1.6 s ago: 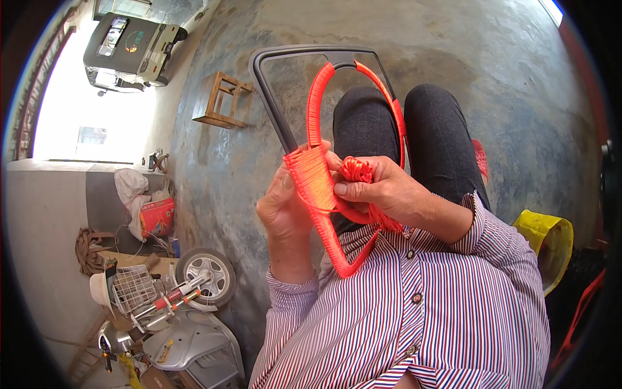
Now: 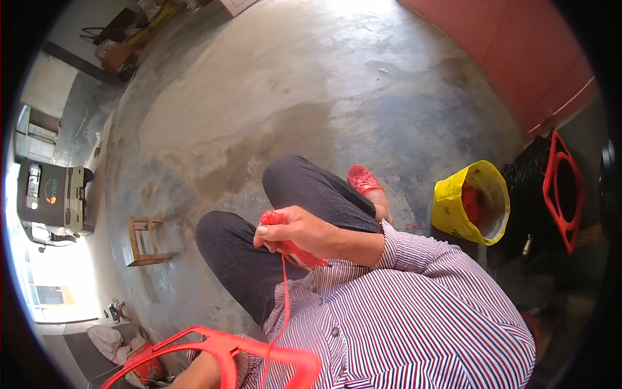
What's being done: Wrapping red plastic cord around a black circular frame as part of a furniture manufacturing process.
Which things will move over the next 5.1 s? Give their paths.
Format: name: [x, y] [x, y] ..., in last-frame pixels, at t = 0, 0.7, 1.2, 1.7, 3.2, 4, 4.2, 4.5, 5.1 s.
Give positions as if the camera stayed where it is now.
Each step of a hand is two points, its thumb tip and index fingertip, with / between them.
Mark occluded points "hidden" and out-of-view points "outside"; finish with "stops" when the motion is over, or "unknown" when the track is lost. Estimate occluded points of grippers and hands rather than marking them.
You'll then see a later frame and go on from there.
black frame partly wrapped in red cord: [216, 355] [231, 263] [233, 259] [233, 257] [233, 253] [232, 258] stops
bundle of red plastic cord: [287, 238] [362, 159] [276, 204] [272, 215] [294, 199] [293, 221] [303, 220] [324, 227] [304, 204]
right hand: [259, 229]/[261, 244] [348, 127]/[344, 137] [275, 214]/[274, 206] [278, 213]/[279, 206] [288, 219]/[288, 214] [296, 228]/[284, 208] [301, 227]/[294, 212] [300, 220]/[295, 208] [291, 202]/[289, 192]

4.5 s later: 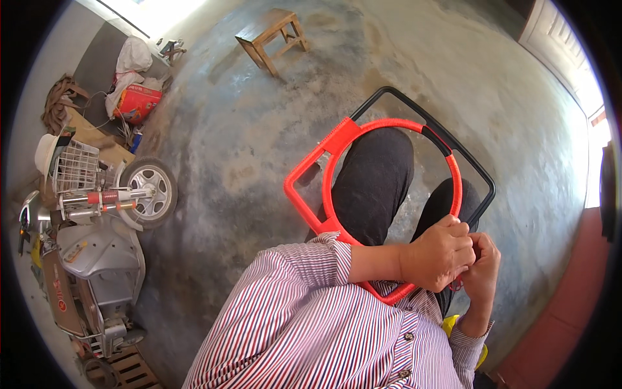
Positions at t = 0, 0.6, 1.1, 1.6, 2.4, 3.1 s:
bundle of red plastic cord: [459, 279] [473, 254] [467, 248] [473, 253] [521, 269] [466, 249]
left hand: [464, 263]/[466, 260] [462, 249]/[473, 240] [465, 257]/[467, 257] [464, 245]/[465, 243] [462, 252]/[467, 245] [459, 213]/[453, 204]
right hand: [456, 252]/[465, 244] [473, 242]/[477, 233] [467, 241]/[474, 233] [483, 247]/[482, 234] [543, 262]/[538, 255] [456, 221]/[462, 208]

